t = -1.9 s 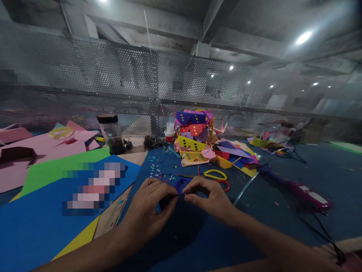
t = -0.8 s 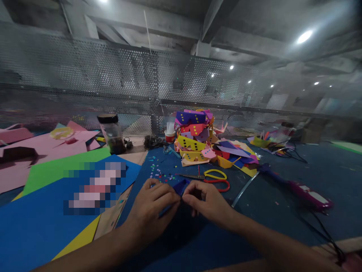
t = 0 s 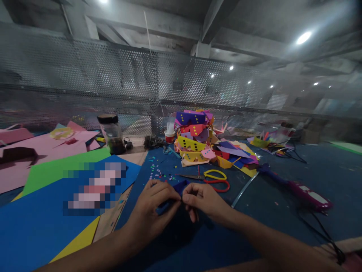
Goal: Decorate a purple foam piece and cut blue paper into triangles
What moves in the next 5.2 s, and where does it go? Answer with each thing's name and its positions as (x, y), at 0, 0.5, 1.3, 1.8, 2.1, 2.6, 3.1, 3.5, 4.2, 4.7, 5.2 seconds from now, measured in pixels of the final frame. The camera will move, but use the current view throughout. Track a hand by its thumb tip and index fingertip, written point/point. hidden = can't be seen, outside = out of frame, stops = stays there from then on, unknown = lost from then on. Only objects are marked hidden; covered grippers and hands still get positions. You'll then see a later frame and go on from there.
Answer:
left hand: (178, 199)/(181, 204) (176, 194)/(177, 195) (178, 196)/(180, 199) (177, 196)/(180, 200) (178, 196)/(182, 199) (165, 183)/(176, 184) (169, 183)/(176, 172) (165, 175)/(172, 172) (162, 179)/(164, 177) (162, 181)/(164, 179) (163, 183)/(167, 182)
right hand: (182, 197)/(184, 199) (189, 194)/(187, 191) (186, 198)/(183, 195) (186, 197)/(184, 196) (188, 197)/(185, 198) (190, 193)/(188, 194) (198, 179)/(197, 182) (200, 172)/(197, 173) (196, 176)/(194, 180) (195, 178)/(192, 181) (195, 171)/(191, 172)

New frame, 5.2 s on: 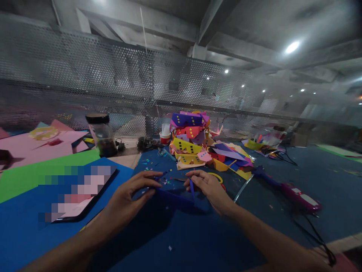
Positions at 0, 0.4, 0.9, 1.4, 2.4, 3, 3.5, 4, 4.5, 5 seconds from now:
purple foam piece: (174, 199) (177, 202) (178, 203) (179, 199) (168, 183) (162, 179) (161, 179) (162, 181) (158, 174) (159, 174)
blue hot glue gun: (264, 176) (264, 176) (264, 176) (264, 176) (264, 176) (264, 176) (264, 176) (267, 172) (270, 168) (238, 156)
left hand: (157, 189)/(162, 188) (160, 195)/(165, 193) (164, 198)/(167, 182) (161, 191)/(162, 186) (156, 185)/(155, 180) (153, 180)/(154, 175) (153, 180)/(151, 177) (154, 181)/(154, 177) (150, 175)/(150, 172) (149, 174)/(151, 171)
right hand: (191, 176)/(187, 176) (188, 184)/(185, 180) (189, 186)/(186, 183) (192, 177)/(183, 180) (195, 173)/(190, 172) (230, 170)/(226, 170) (238, 173)/(235, 172) unknown

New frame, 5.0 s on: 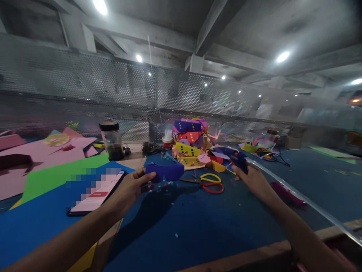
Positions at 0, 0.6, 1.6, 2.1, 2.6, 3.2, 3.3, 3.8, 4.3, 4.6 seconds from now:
purple foam piece: (165, 173) (167, 182) (157, 179) stops
blue hot glue gun: (233, 156) (194, 166) (189, 184) (186, 188) stops
left hand: (157, 173)/(158, 171) (158, 180)/(159, 178) (157, 180)/(154, 181) (156, 179)/(153, 179) (157, 180)/(153, 180) (157, 181)/(152, 183) stops
right hand: (233, 165)/(233, 163) (185, 178)/(186, 175) (182, 193)/(186, 193) (182, 196)/(186, 199) (182, 197)/(184, 198) (182, 197)/(187, 199) (182, 197)/(188, 200) (182, 198)/(186, 200) (183, 197)/(187, 198) (181, 198)/(187, 201)

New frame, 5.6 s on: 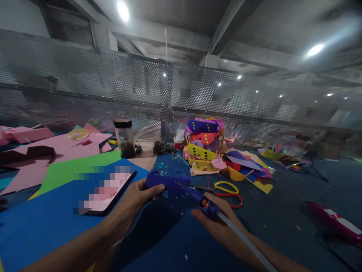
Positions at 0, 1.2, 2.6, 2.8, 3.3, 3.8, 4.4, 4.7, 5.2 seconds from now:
blue hot glue gun: (199, 200) (199, 200) (217, 182) (233, 188) (261, 205) (263, 207) (253, 208) stops
left hand: (166, 186)/(163, 187) (167, 186)/(164, 187) (164, 182)/(161, 183) (164, 183)/(161, 181) (165, 185)/(161, 182) (163, 183)/(159, 183) (161, 180)/(159, 179) stops
right hand: (195, 211)/(201, 213) (196, 212)/(201, 212) (212, 193)/(211, 187) (233, 199)/(230, 186) (274, 216)/(262, 199) (278, 212)/(264, 196) (185, 212)/(184, 209) (183, 216)/(182, 211) (241, 186)/(236, 185)

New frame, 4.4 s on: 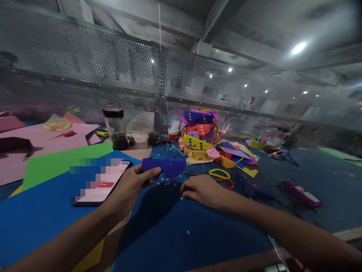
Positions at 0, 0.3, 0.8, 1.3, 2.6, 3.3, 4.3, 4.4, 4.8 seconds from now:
purple foam piece: (163, 167) (164, 168) (163, 168) (163, 168) (151, 160) (154, 162) (163, 169) stops
blue hot glue gun: (248, 187) (248, 187) (248, 187) (251, 187) (197, 174) (194, 176) (199, 169) stops
left hand: (162, 169)/(159, 168) (162, 169)/(159, 169) (161, 169)/(157, 169) (163, 170)/(157, 169) (151, 159)/(145, 161) (154, 163)/(150, 163) (162, 169)/(157, 173) (163, 171)/(157, 175) (165, 171)/(158, 176)
right hand: (184, 197)/(182, 195) (183, 200)/(181, 196) (233, 172)/(228, 171) (261, 195)/(249, 182) (196, 188)/(199, 190) (194, 189)/(197, 192) (198, 186)/(195, 186) (198, 185)/(196, 186) (197, 185)/(199, 185)

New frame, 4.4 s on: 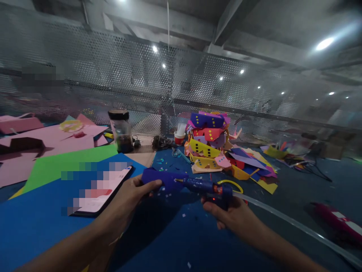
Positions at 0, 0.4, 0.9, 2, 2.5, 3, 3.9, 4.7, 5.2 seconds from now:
blue hot glue gun: (206, 187) (204, 193) (204, 193) (204, 197) (204, 198) (203, 198) (203, 198) (204, 195) (205, 187)
left hand: (163, 182)/(157, 186) (165, 183)/(158, 187) (165, 183)/(159, 188) (164, 181)/(159, 181) (164, 181)/(161, 181) (164, 181)/(160, 182) (164, 181)/(160, 181) (164, 181)/(161, 180) (163, 179)/(161, 177)
right hand: (203, 204)/(201, 202) (202, 205)/(204, 203) (203, 207)/(202, 202) (203, 209)/(203, 206) (201, 210)/(202, 206) (202, 209)/(202, 203) (201, 209)/(205, 209) (202, 207)/(203, 206) (201, 200)/(200, 206)

